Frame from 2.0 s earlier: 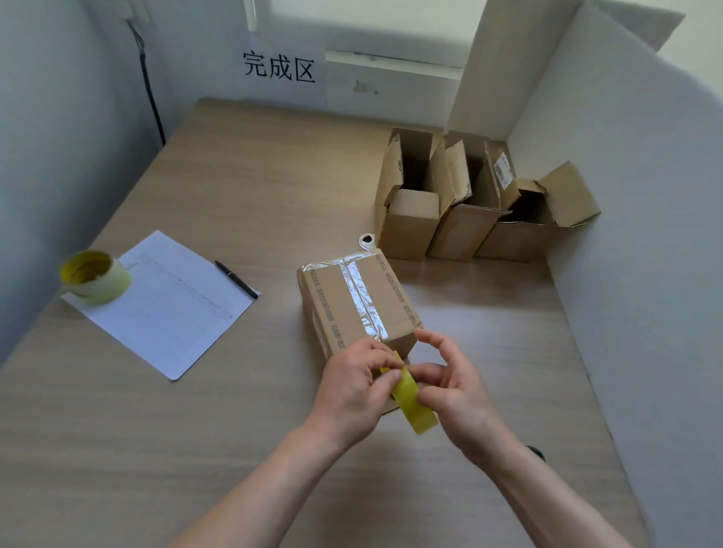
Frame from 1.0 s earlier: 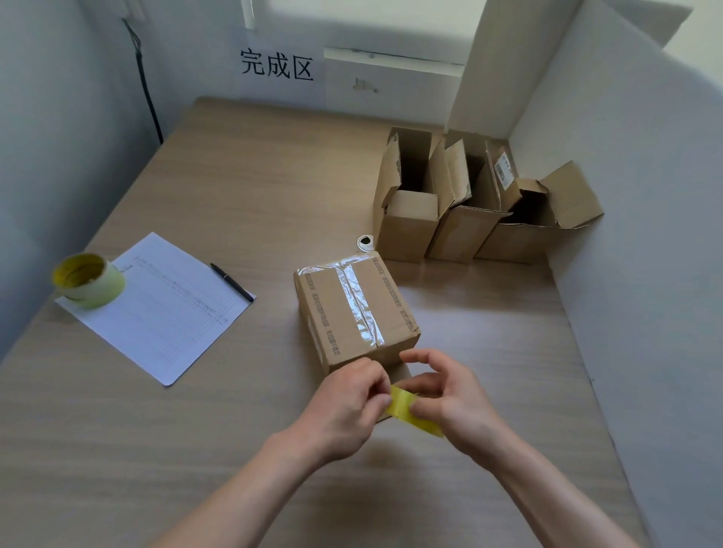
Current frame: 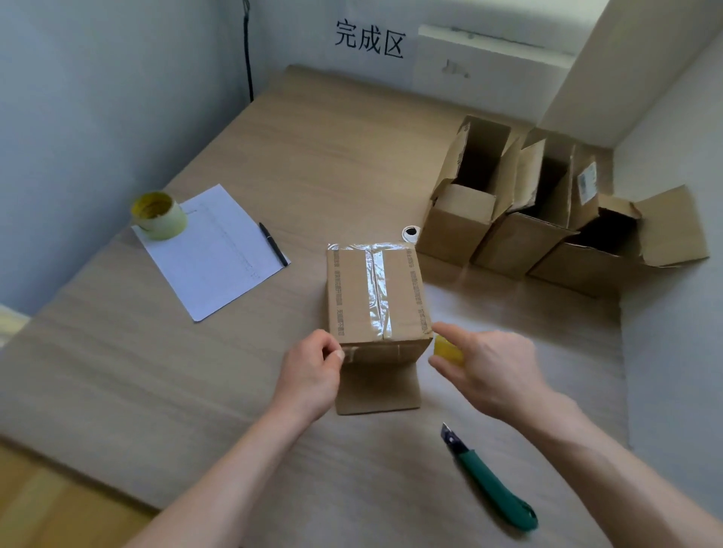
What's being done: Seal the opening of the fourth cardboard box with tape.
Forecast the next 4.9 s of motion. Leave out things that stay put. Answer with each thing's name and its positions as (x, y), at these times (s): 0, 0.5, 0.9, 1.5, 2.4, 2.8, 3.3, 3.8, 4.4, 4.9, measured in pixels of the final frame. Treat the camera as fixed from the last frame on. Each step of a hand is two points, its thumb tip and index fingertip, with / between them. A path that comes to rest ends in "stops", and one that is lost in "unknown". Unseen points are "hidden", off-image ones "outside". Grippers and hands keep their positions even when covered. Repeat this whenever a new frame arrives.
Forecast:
cardboard box with white labels and taped seam: (378, 311) (378, 311) (378, 311) (367, 311) (372, 305) (358, 331) (356, 334) (356, 349) (353, 338) (353, 338)
yellow roll of clear tape: (448, 349) (458, 347) (440, 344) (424, 344) (423, 345) (409, 380) (413, 381) (420, 416) (434, 405) (453, 358)
left hand: (335, 349)/(337, 358) (312, 342)/(319, 350) (307, 346)/(314, 352) (328, 335)/(320, 287) (374, 347)/(359, 309) (337, 352)/(345, 334) (329, 345)/(344, 336) (378, 404)/(403, 362) (425, 410)/(437, 370) (428, 392)/(429, 380)
right hand: (427, 352)/(429, 316) (451, 348)/(435, 318) (424, 328)/(424, 311) (414, 326)/(403, 305) (400, 351)/(410, 318) (381, 390)/(392, 353) (387, 378)/(387, 337) (410, 419)/(416, 347) (432, 422)/(427, 383) (427, 382)/(447, 374)

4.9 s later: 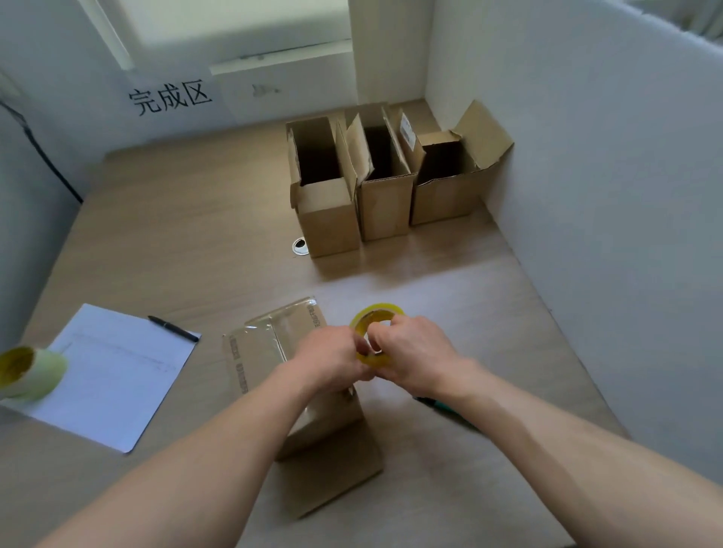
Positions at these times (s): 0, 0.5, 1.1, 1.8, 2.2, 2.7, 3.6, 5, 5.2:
cardboard box with white labels and taped seam: (288, 367) (288, 367) (288, 367) (288, 367) (288, 367) (288, 367) (299, 380) (300, 377) (303, 374)
yellow roll of clear tape: (378, 328) (385, 342) (384, 343) (375, 360) (395, 351) (399, 373) (436, 367) (461, 369) (461, 369)
green utility knife: (446, 411) (463, 412) (405, 427) (427, 421) (440, 417) stops
left hand: (374, 369)/(372, 358) (370, 371)/(371, 357) (373, 368)/(371, 356) (372, 364)/(376, 350) (383, 348)/(383, 322) (358, 337)/(360, 310) (323, 419)/(295, 365) (313, 370)/(279, 322) (315, 370)/(297, 329)
right hand: (368, 361)/(379, 344) (470, 442)/(469, 412) (409, 446)/(404, 424) (366, 373)/(362, 333) (378, 362)/(370, 343) (391, 345)/(415, 352) (421, 384)/(431, 351) (333, 372)/(333, 340) (333, 363)/(338, 322)

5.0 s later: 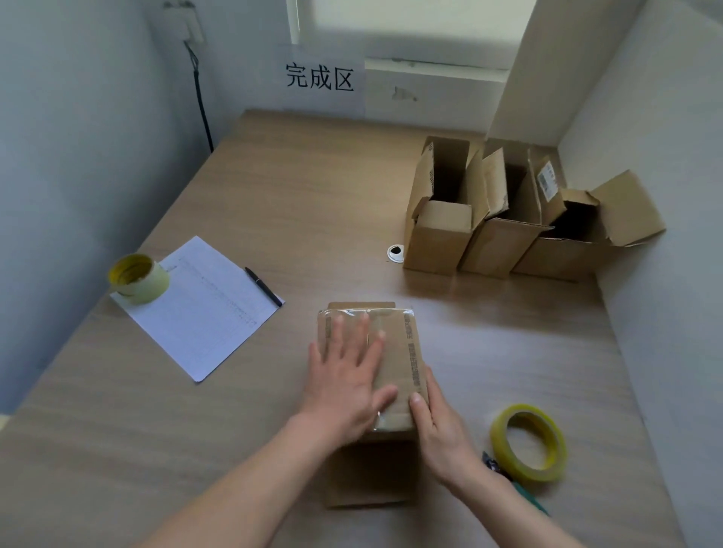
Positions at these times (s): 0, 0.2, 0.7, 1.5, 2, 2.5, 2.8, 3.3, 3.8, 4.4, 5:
cardboard box with white labels and taped seam: (373, 382) (375, 379) (374, 378) (376, 378) (395, 335) (386, 369) (413, 355) (488, 322) (589, 322) (585, 316) (591, 324)
left hand: (394, 382)/(377, 324) (396, 383)/(385, 336) (380, 351)/(356, 305) (364, 391)/(327, 346) (312, 361)/(316, 355) (398, 429)/(339, 337) (382, 362)/(389, 345) (447, 340)/(452, 354) (571, 329)/(558, 325) (567, 318)/(563, 316) (566, 311)/(558, 280)
right hand: (411, 392)/(416, 359) (413, 383)/(427, 345) (381, 333)/(392, 304) (404, 362)/(428, 339) (508, 343)/(454, 367) (387, 425)/(419, 349) (411, 360)/(460, 325) (579, 328)/(586, 340) (679, 324)/(677, 333) (653, 305)/(692, 256) (593, 247)/(582, 202)

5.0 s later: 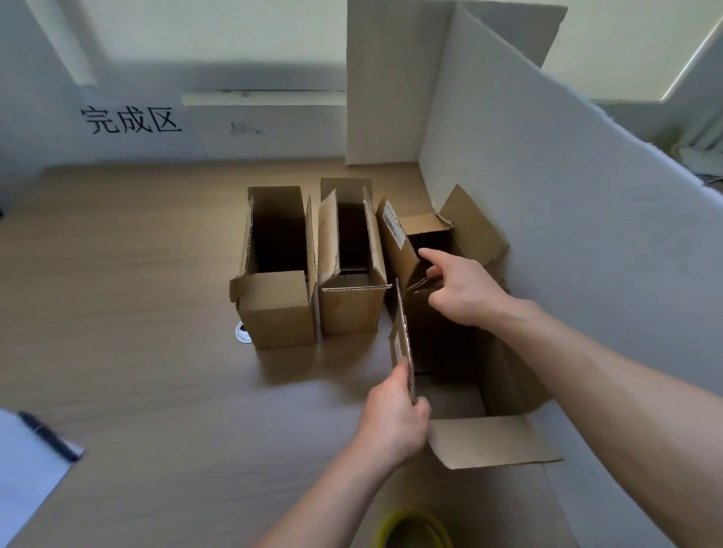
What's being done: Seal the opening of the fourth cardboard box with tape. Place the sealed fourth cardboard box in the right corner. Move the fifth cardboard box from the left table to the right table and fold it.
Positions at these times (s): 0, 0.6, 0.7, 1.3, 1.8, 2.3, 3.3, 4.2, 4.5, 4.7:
cardboard box with white labels and taped seam: (463, 373) (461, 357) stops
yellow roll of clear tape: (413, 533) (413, 533) (413, 533) outside outside outside stops
left hand: (420, 390)/(410, 347) (365, 462)/(362, 408) (330, 498)/(334, 445) outside outside unknown
right hand: (439, 299)/(420, 247) (503, 413)/(488, 367) (460, 501)/(441, 470) outside outside outside unknown

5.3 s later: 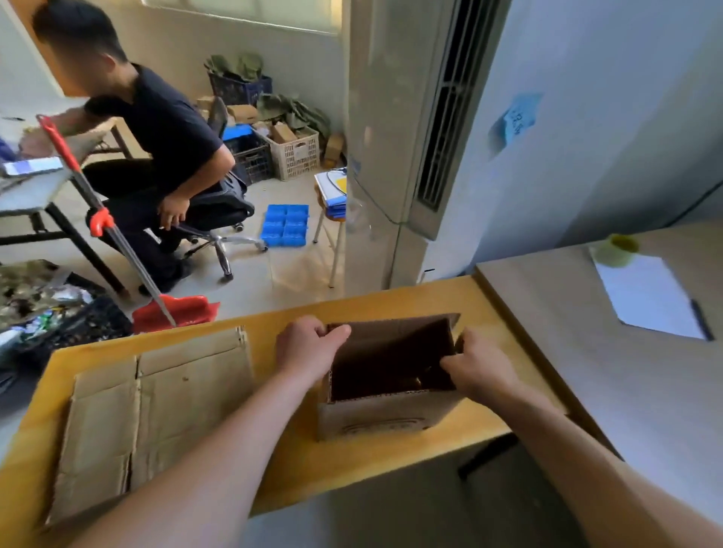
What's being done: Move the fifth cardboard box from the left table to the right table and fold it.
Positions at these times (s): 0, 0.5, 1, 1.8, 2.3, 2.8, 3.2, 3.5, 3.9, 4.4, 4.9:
cardboard box with printed oval logo: (390, 379) (386, 352) (471, 325) outside outside outside outside outside outside outside outside
left hand: (345, 324)/(331, 343) (365, 352)/(330, 295) (434, 311)/(427, 317) outside outside outside outside outside outside outside outside
right hand: (441, 358)/(449, 346) (427, 358)/(443, 350) (522, 319)/(515, 318) outside outside outside outside outside outside outside outside

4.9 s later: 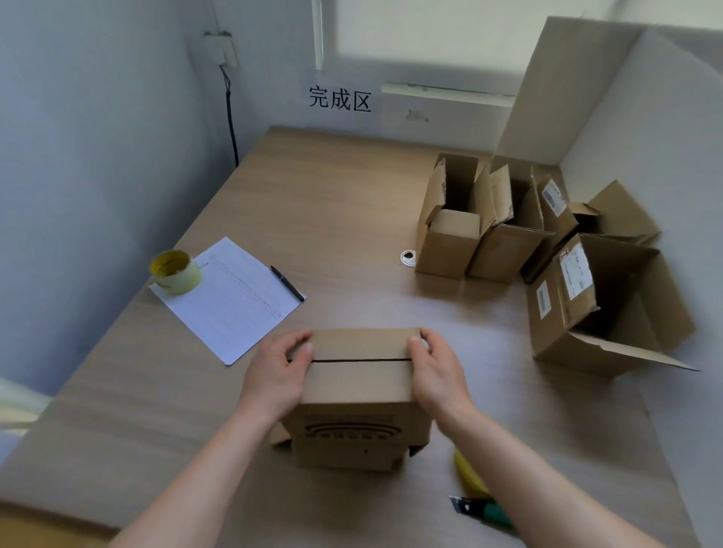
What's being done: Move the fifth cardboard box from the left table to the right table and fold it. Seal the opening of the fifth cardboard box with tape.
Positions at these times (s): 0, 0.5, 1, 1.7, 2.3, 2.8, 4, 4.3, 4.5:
yellow roll of clear tape: (474, 470) (474, 470) (474, 470) (474, 470) (481, 454) (480, 326) (408, 345) (403, 336) (406, 331)
cardboard box with printed oval logo: (357, 395) (373, 388) (391, 369) (400, 410) (405, 403) (404, 400) (379, 392) stops
left hand: (310, 341)/(311, 327) (326, 348)/(334, 328) (335, 336)/(340, 314) (385, 375)/(377, 357) (387, 367)/(380, 347) (387, 366)/(381, 345) (383, 312)/(389, 315) (348, 310)/(355, 321) (312, 313)/(327, 322)
right hand: (414, 337)/(410, 331) (432, 339)/(428, 341) (455, 316)/(442, 320) (442, 352)/(436, 356) (476, 485)/(486, 482) (498, 303)/(483, 328) (400, 316)/(398, 339) (398, 355)/(400, 331) (414, 328)/(421, 314)

